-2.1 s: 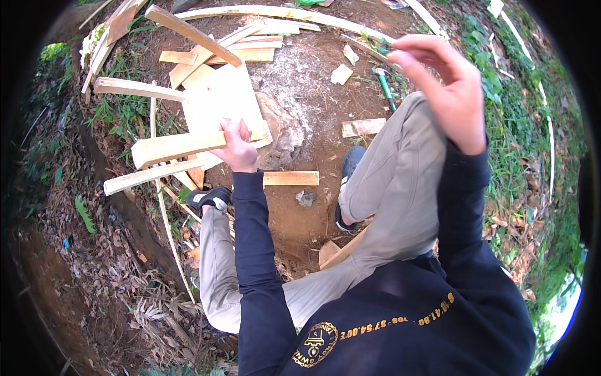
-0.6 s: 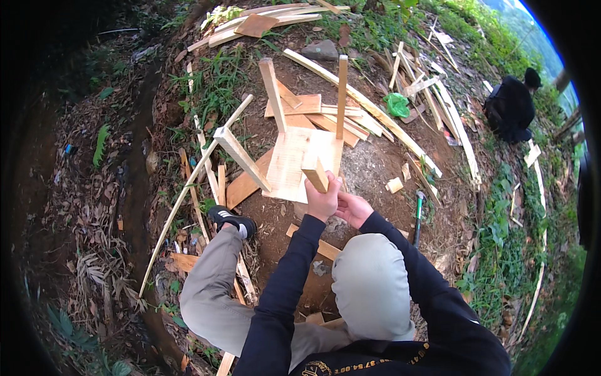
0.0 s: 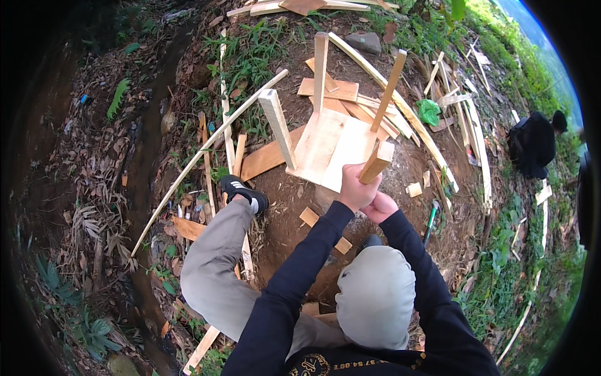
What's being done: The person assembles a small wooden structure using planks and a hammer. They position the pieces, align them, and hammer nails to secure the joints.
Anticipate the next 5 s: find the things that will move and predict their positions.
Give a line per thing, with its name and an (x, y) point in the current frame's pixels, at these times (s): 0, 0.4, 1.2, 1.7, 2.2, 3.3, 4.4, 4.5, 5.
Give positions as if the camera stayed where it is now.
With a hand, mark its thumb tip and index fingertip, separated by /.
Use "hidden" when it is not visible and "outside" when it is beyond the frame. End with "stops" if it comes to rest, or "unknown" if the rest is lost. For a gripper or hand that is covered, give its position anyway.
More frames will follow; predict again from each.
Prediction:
left hand: (379, 172)/(374, 177) (376, 169)/(369, 179) (376, 168)/(368, 178) (377, 168)/(369, 178) (373, 167)/(367, 178) (378, 167)/(369, 177) (371, 169)/(364, 179) (372, 169)/(364, 179) (368, 170)/(358, 182)
right hand: (364, 184)/(354, 185) (364, 187)/(355, 187) (364, 188)/(356, 185) (362, 187)/(355, 185) (362, 188)/(354, 186) (364, 191)/(355, 187) (419, 226)/(421, 227) (427, 238)/(430, 242) (417, 247)/(426, 244)

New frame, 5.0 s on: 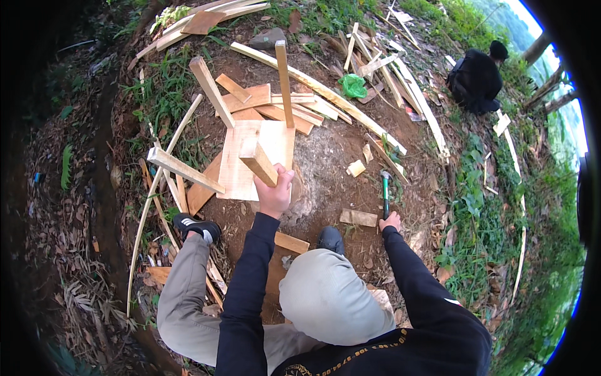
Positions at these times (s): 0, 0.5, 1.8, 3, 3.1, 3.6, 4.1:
claw hammer with green and black handle: (386, 194) (386, 185) (402, 178) (394, 201) (398, 203) (400, 194) (388, 144)
right hand: (382, 221)/(390, 216) (381, 200)/(382, 207) (393, 176)/(396, 191) (394, 177)/(400, 176) (393, 181)/(400, 177) (387, 201)/(395, 200) (387, 179)/(385, 189)

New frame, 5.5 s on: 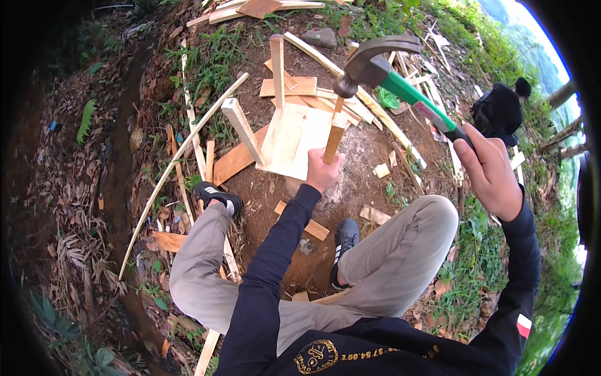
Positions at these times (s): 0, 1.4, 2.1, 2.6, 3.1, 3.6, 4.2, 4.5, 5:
claw hammer with green and black handle: (418, 102) (398, 116) (413, 95) (399, 116) (458, 65) (422, 95) (431, 94) (432, 107) (353, 140)
left hand: (340, 154)/(335, 164) (339, 154)/(333, 164) (339, 154)/(333, 164) (339, 154)/(334, 163) (341, 154)/(334, 163) (341, 155)/(335, 164) (345, 157)/(337, 162) (338, 148)/(336, 152) (348, 148)/(343, 153)
right hand: (452, 145)/(464, 153) (442, 144)/(449, 149) (446, 138)/(456, 148) (444, 146)/(454, 151) (463, 129)/(465, 138) (450, 141)/(455, 149) (454, 144)/(455, 151) (417, 153)/(415, 173) (328, 158)/(340, 166)

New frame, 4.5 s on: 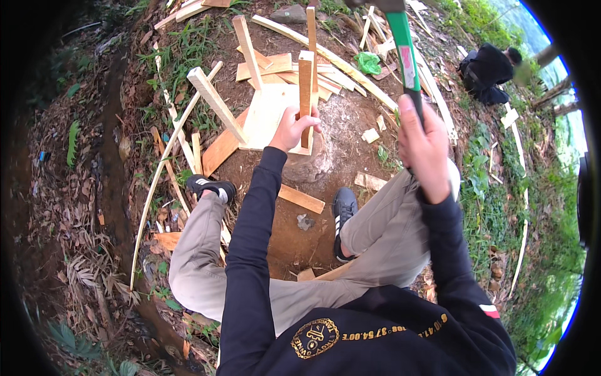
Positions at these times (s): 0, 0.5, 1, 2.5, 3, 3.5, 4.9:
claw hammer with green and black handle: (407, 55) (337, 107) (333, 107) (367, 77) (397, 17) (369, 77) (367, 81)
right hand: (398, 103)/(400, 125) (314, 128)/(327, 135) (312, 131)/(329, 138) (418, 98)/(432, 99) (428, 66)/(433, 68) (404, 99)/(414, 98) (411, 91)/(421, 93)

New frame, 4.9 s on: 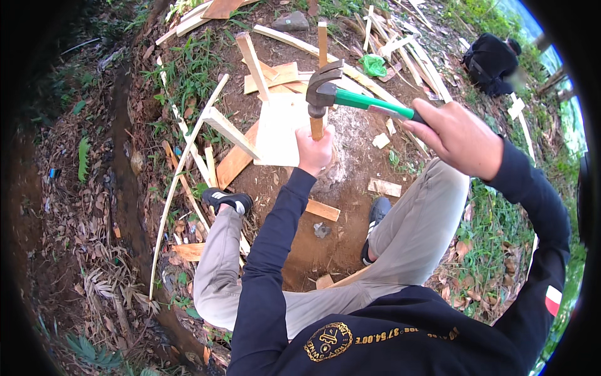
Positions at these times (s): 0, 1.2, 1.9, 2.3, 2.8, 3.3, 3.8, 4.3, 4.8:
claw hammer with green and black handle: (374, 105) (366, 82) (367, 93) (371, 63) (373, 92) (394, 97) (384, 95) (333, 113) (328, 109)
left hand: (324, 127)/(325, 133) (324, 126)/(324, 134) (328, 128)/(326, 139) (328, 126)/(324, 139) (336, 130)/(330, 139) (332, 126)/(328, 135) (324, 130)/(322, 135) (337, 133)/(335, 131) (254, 142)/(245, 137)
right hand: (416, 114)/(426, 112) (411, 103)/(414, 94) (407, 115)/(422, 112) (411, 99)/(427, 99) (407, 126)/(415, 125) (416, 136)/(426, 142) (408, 131)/(418, 137) (321, 136)/(334, 141) (321, 139)/(328, 131)

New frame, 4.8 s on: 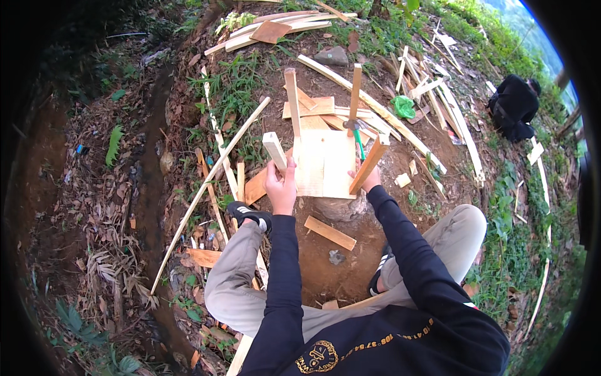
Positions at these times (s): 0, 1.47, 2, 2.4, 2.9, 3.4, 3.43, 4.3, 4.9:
claw hammer with green and black handle: (359, 144) hidden hidden (405, 136) (405, 135) (397, 145) (399, 143) (394, 142) (406, 132)
left hand: (290, 163)/(282, 157) (377, 145)/(368, 155) (374, 148)/(366, 159) (373, 153)/(365, 162) (374, 151)/(365, 162) (375, 152)/(366, 162) (375, 153)/(366, 162) (375, 152)/(366, 161) (375, 149)/(366, 157)
right hand: (349, 171)/(356, 164) (354, 171)/(358, 172) (351, 171)/(359, 171) (402, 157)/(410, 169) (433, 155)/(444, 155) (427, 155)/(439, 153) (427, 154)/(442, 154) (421, 155)/(437, 152) (431, 151)/(442, 147)

